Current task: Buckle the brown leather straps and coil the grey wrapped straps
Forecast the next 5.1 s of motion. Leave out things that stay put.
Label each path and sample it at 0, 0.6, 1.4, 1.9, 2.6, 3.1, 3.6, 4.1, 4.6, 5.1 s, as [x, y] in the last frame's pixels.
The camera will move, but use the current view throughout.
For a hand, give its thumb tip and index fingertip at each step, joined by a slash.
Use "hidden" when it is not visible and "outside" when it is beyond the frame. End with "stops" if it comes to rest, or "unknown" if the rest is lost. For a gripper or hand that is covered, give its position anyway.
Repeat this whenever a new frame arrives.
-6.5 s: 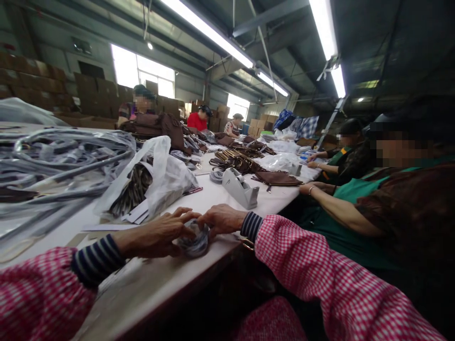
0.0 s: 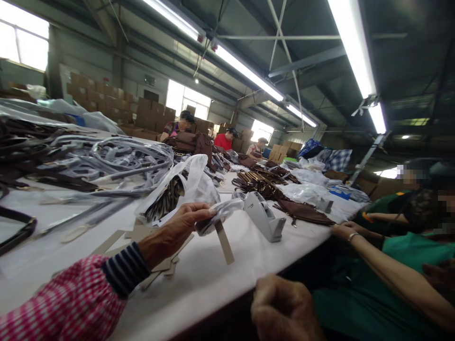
coiled grey wrapped strap: [219, 214] [226, 224] [227, 229] [225, 233] [221, 254] [219, 245] [220, 247] [219, 241] [220, 244] [222, 244]
brown paper strip: [223, 240] [230, 242] [233, 238] [230, 260] [223, 257] [221, 258] [221, 255] [220, 250] [221, 255] [222, 254]
left hand: [218, 211]/[216, 221] [231, 225]/[222, 235] [229, 225]/[222, 236] [227, 240]/[221, 243] [225, 262]/[222, 250] [220, 262]/[220, 254] [219, 261]/[221, 261] [218, 257]/[219, 256] [223, 259]/[216, 258] [221, 256]/[220, 257]
right hand: [251, 303]/[262, 323] [232, 249]/[227, 259] [244, 240]/[242, 260] [222, 293]/[223, 259] [222, 259]/[224, 248] [220, 254]/[225, 254] [226, 249]/[226, 256] [223, 256]/[224, 258] [234, 275]/[221, 255] [284, 208]/[280, 209]

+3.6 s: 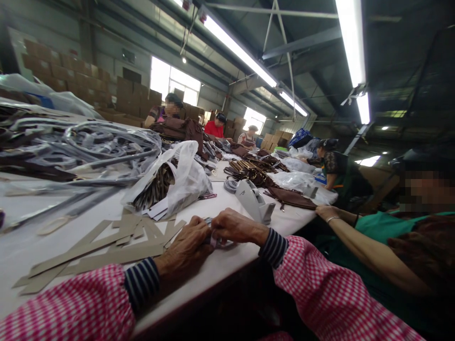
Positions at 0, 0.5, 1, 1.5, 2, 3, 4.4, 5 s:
coiled grey wrapped strap: [213, 232] [211, 226] [213, 230] [215, 230] [214, 229] [215, 215] [220, 221] [219, 224]
brown paper strip: [213, 240] [213, 235] [214, 240] [214, 238] [213, 238] [212, 221] [218, 222] [219, 225]
left hand: [212, 245]/[213, 245] [211, 241]/[212, 240] [216, 243]/[208, 242] [214, 240]/[213, 241] [211, 238]/[210, 240] [217, 204]/[216, 215] [222, 221]/[214, 234] [220, 224]/[213, 238]
right hand: [218, 234]/[219, 240] [215, 240]/[216, 242] [226, 257]/[213, 239] [274, 194]/[270, 195] [269, 196]/[271, 201] unknown

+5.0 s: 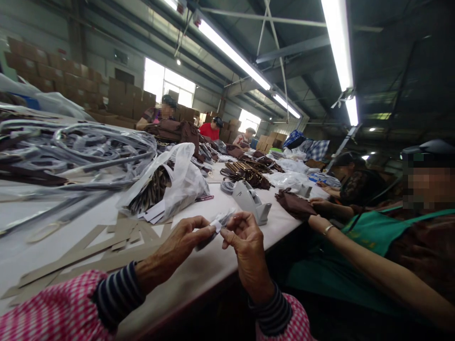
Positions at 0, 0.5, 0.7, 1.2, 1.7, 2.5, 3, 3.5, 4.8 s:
coiled grey wrapped strap: [218, 225] [217, 225] [216, 226] [216, 227] [217, 225] [216, 227] [217, 227] [207, 234] [208, 231]
brown paper strip: [217, 226] [217, 228] [217, 229] [217, 229] [217, 229] [214, 232] [215, 232] [210, 239] [211, 241]
left hand: [218, 225]/[211, 239] [219, 227]/[212, 241] [219, 227]/[212, 240] [218, 228]/[210, 243] [219, 228]/[212, 243] [219, 233]/[207, 241] [217, 234]/[206, 242] [210, 248]/[205, 249] [209, 245]/[208, 243]
right hand: [221, 229]/[236, 219] [222, 232]/[234, 221] [221, 233]/[234, 222] [221, 233]/[233, 223] [222, 234]/[232, 224] [219, 237]/[231, 228] [218, 237]/[230, 229] [216, 242]/[223, 229] [227, 222]/[239, 215]

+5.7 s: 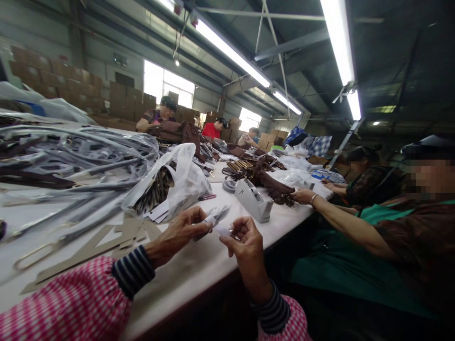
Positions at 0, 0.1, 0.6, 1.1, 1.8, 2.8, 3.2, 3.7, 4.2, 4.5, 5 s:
coiled grey wrapped strap: [214, 219] [214, 220] [215, 219] [205, 213] [222, 224] [206, 231] [206, 233] [205, 230] [207, 234] [198, 238] [215, 216]
brown paper strip: [211, 222] [211, 223] [212, 222] [211, 212] [218, 228] [215, 228] [214, 234] [213, 232] [211, 231] [210, 235] [218, 224]
left hand: [216, 222]/[208, 225] [216, 223]/[208, 226] [218, 221]/[208, 224] [209, 211]/[201, 216] [217, 227]/[214, 230] [216, 236]/[213, 235] [214, 241]/[215, 241] [215, 236]/[213, 242] [212, 234]/[212, 236] [207, 228]/[209, 233] [213, 218]/[212, 222]
right hand: [221, 237]/[235, 228] [222, 238]/[236, 229] [234, 239]/[244, 230] [240, 216]/[252, 210] [221, 227]/[229, 213] [215, 225]/[222, 217] [217, 232]/[218, 216] [217, 227]/[211, 227] [217, 240]/[212, 229] [212, 248]/[213, 230] [222, 230]/[225, 232]

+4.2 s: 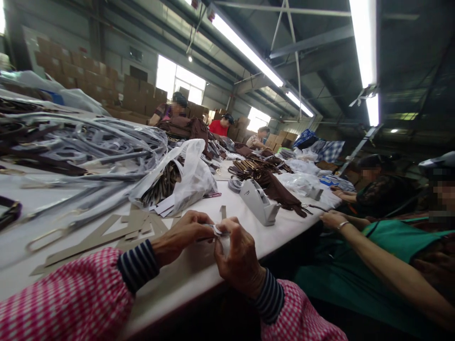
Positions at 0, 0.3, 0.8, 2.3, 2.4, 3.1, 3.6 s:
coiled grey wrapped strap: [212, 233] [203, 237] [222, 215] [222, 216] [222, 217] [220, 207] [221, 213]
brown paper strip: [217, 231] [216, 235] [224, 224] [221, 223] [222, 223] stops
left hand: [217, 234]/[217, 236] [212, 227]/[214, 233] [219, 218]/[217, 221] [218, 221]/[218, 223] [219, 222]/[219, 225] [216, 206]/[212, 214] [220, 214]/[216, 219]
right hand: [222, 241]/[218, 229] [217, 248]/[219, 230] [229, 231]/[231, 233] [224, 223]/[227, 232] [223, 223]/[227, 233] [223, 232]/[228, 234] [222, 227]/[218, 237]

